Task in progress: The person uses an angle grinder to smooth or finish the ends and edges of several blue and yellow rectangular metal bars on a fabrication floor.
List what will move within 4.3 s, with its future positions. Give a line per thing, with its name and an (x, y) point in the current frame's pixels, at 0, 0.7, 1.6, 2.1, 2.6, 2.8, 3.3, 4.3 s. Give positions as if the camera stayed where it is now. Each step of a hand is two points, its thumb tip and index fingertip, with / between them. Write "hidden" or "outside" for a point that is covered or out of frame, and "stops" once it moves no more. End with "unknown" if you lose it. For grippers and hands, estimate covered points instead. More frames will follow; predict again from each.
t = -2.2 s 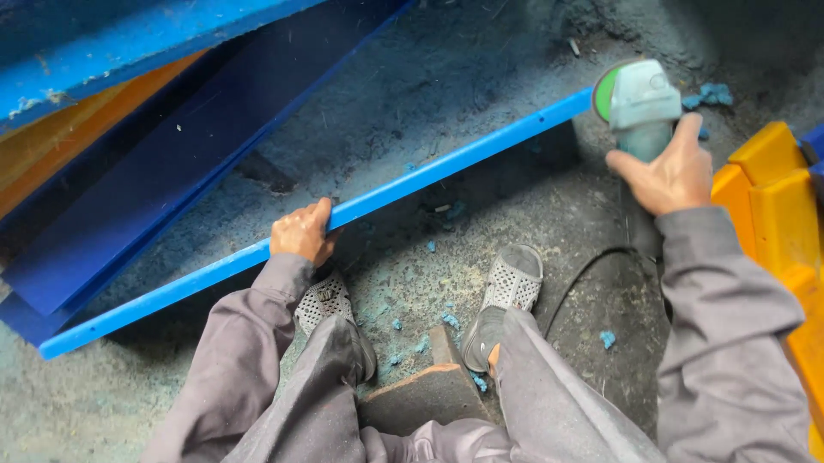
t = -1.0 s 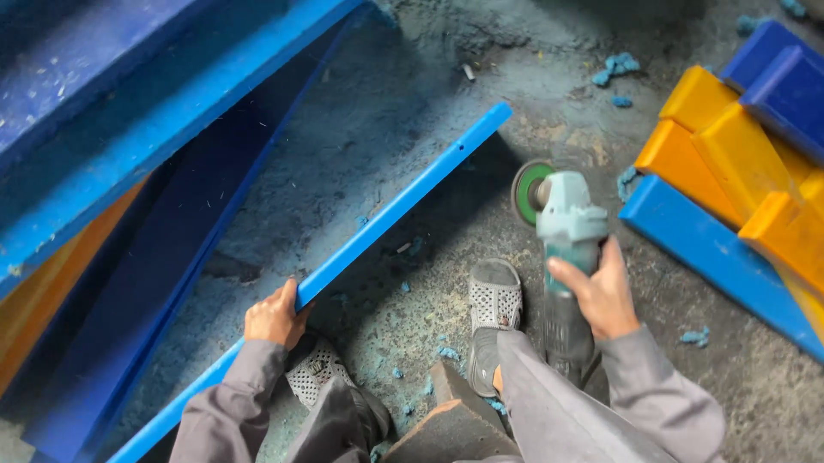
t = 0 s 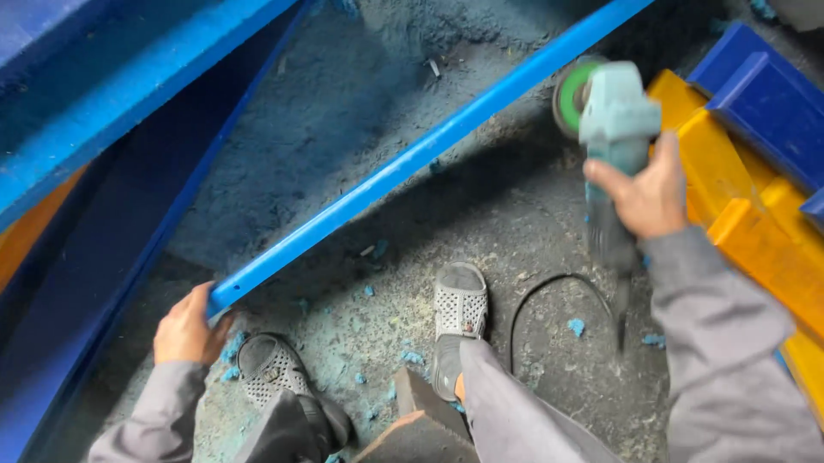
angle grinder with green disc: (615, 154) (372, 252) (609, 105) (464, 193) (351, 291) (316, 321) (253, 344) (330, 318)
light blue rectangular bar: (444, 139) (437, 132) (446, 137) (434, 127) (375, 201) (372, 223) (354, 237) (369, 216)
left hand: (238, 309)/(220, 278) (209, 312)/(192, 289) (208, 323)/(193, 299) (199, 321)/(184, 295) (207, 322)/(187, 301) (219, 317)/(203, 297) (231, 308)/(216, 291) (218, 316)/(208, 295)
right hand: (590, 167)/(639, 134) (371, 276)/(388, 226) (580, 130)/(637, 99) (447, 223)/(481, 176) (346, 319)/(351, 263) (315, 348)/(310, 292) (262, 372)/(250, 318) (329, 347)/(329, 293)

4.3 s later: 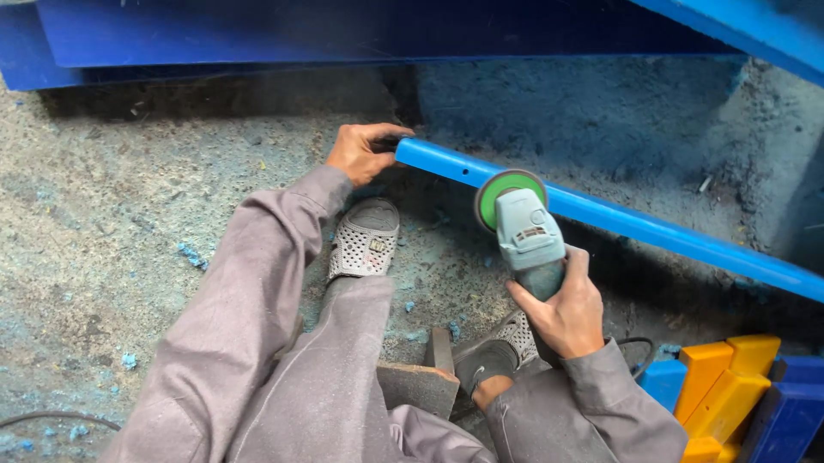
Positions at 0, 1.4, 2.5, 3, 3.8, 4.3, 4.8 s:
angle grinder with green disc: (536, 266) (528, 247) (613, 269) (770, 317) (744, 314) (785, 395) (697, 384)
light blue rectangular bar: (631, 224) (637, 225) (664, 213) (691, 219) (617, 202) (638, 211) (702, 242)
left hand: (398, 157)/(411, 134) (405, 153)/(421, 130) (389, 153)/(411, 131) (397, 154)/(418, 132) (414, 165)/(423, 138) (430, 166)/(442, 133) (546, 225)/(580, 184)
right hand: (510, 285)/(555, 248) (505, 269)/(552, 232) (583, 285)/(636, 262) (726, 312)/(790, 328) (711, 322)/(771, 325) (796, 395)/(801, 390) (714, 397)/(683, 357)

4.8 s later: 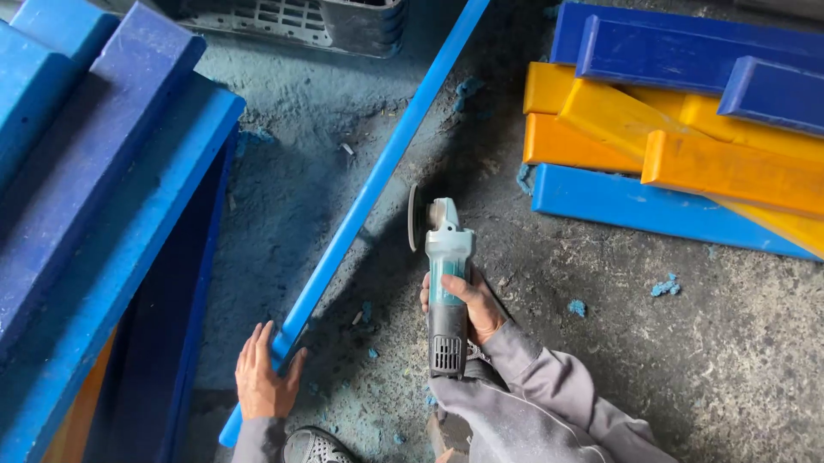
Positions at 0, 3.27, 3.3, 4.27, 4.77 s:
angle grinder with green disc: (447, 277) (256, 346) (265, 345) hidden hidden
light blue rectangular bar: (109, 270) (109, 270) (109, 270) (109, 270) outside
left hand: (301, 352)/(268, 324) (293, 380)/(299, 354) (298, 382)/(302, 354) (159, 363)/(136, 361) (53, 358)/(12, 341)
right hand: (446, 281)/(432, 270) (277, 355)/(270, 340) (278, 356)/(273, 342) unknown

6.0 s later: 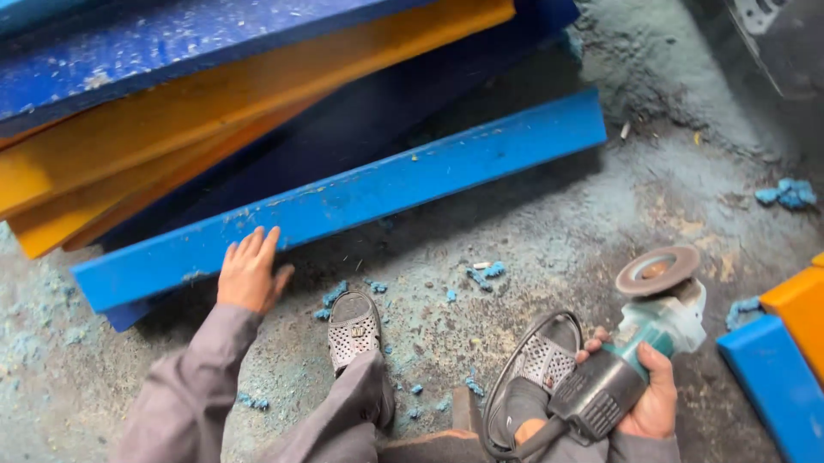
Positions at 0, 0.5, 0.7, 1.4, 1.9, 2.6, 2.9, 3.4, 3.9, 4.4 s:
angle grinder with green disc: (636, 350) (706, 345) (784, 346) (673, 364) (634, 368) (576, 367) (567, 361) (564, 344) (565, 344) (563, 351)
light blue rectangular bar: (354, 199) (400, 232) (403, 227) (347, 264) (369, 284) (442, 317) (440, 318) (451, 323) (447, 314) (444, 314)
left hand: (283, 264)/(278, 235) (434, 223)/(425, 164) (451, 235)/(429, 168) (349, 294)/(334, 237) (397, 287)/(382, 226) (345, 365)/(371, 308) (346, 367)/(369, 309) (348, 373)/(369, 316) (338, 363)/(360, 310) (338, 364)/(358, 310)
right hand: (646, 348)/(601, 336) (703, 348)/(685, 324) (749, 354)/(755, 347) (645, 374)/(656, 342) (622, 379)/(615, 343) (572, 392)/(564, 331) (564, 389)/(552, 326) (554, 359)/(557, 308) (555, 367)/(553, 314) (559, 379)/(548, 308)

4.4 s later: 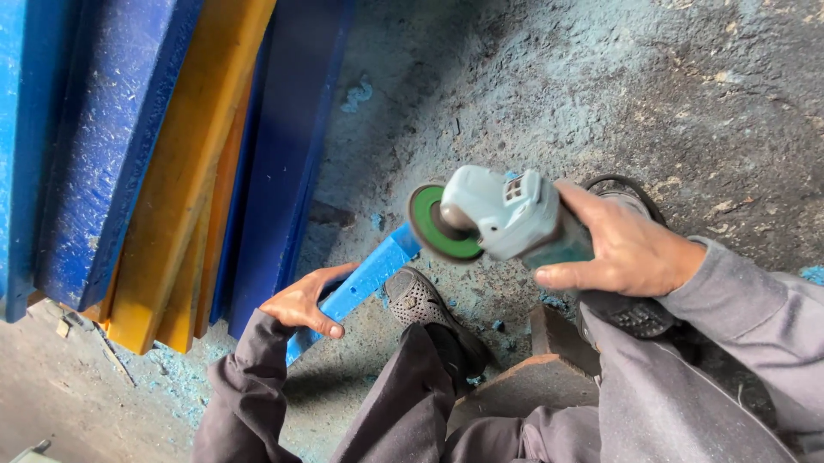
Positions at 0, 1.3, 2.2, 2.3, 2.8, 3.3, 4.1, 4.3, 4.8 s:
angle grinder with green disc: (551, 238) (563, 230) (585, 229) (578, 239) (578, 225) (664, 199) (694, 129) (696, 113) (681, 70)
light blue rectangular bar: (364, 279) (358, 288) (366, 287) (367, 286) (362, 288) (387, 233) (356, 204) (338, 216) (334, 218)
left hand: (340, 340)/(366, 269) (334, 350)/(360, 273) (341, 350)/(370, 272) (341, 349)/(370, 272) (333, 353)/(365, 277) (380, 277)/(394, 221) (369, 208)/(330, 184) (368, 203)/(336, 183) (369, 187)/(360, 176)
right hand: (544, 280)/(523, 188) (547, 274)/(537, 193) (566, 270)/(564, 188) (563, 282)/(551, 194) (564, 267)/(561, 187) (643, 225)/(641, 149) (679, 149)/(660, 105) (673, 148)/(668, 80) (656, 114)/(660, 38)

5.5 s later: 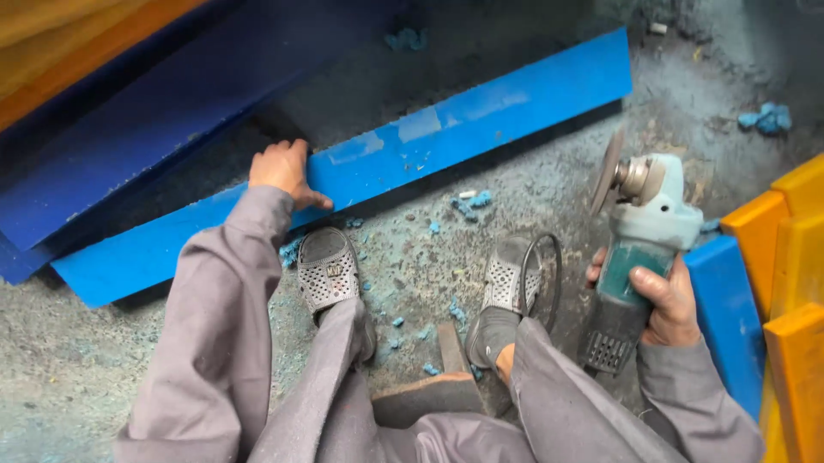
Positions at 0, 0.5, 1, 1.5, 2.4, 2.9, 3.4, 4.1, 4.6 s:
angle grinder with green disc: (640, 260) (600, 281) (483, 244) (666, 194) (598, 226) (586, 211) (579, 221) (734, 161) (540, 221)
light blue rectangular bar: (354, 171) (371, 206) (372, 198) (365, 204) (374, 204) (379, 198) (386, 199) (381, 200) (396, 189)
left hand: (327, 205)/(303, 158) (346, 229)/(346, 201) (339, 228)/(342, 199) (344, 226)/(345, 203) (343, 232)/(345, 204) (347, 227)/(345, 198) (347, 229)/(347, 199) (341, 226)/(340, 200) (346, 222)/(340, 195)
right hand: (636, 279)/(621, 238) (585, 293)/(606, 240) (469, 268)/(506, 226) (625, 213)/(694, 192) (571, 236)/(631, 217) (558, 231)/(614, 200) (560, 241)/(612, 205) (692, 174)/(774, 161) (527, 251)/(562, 215)

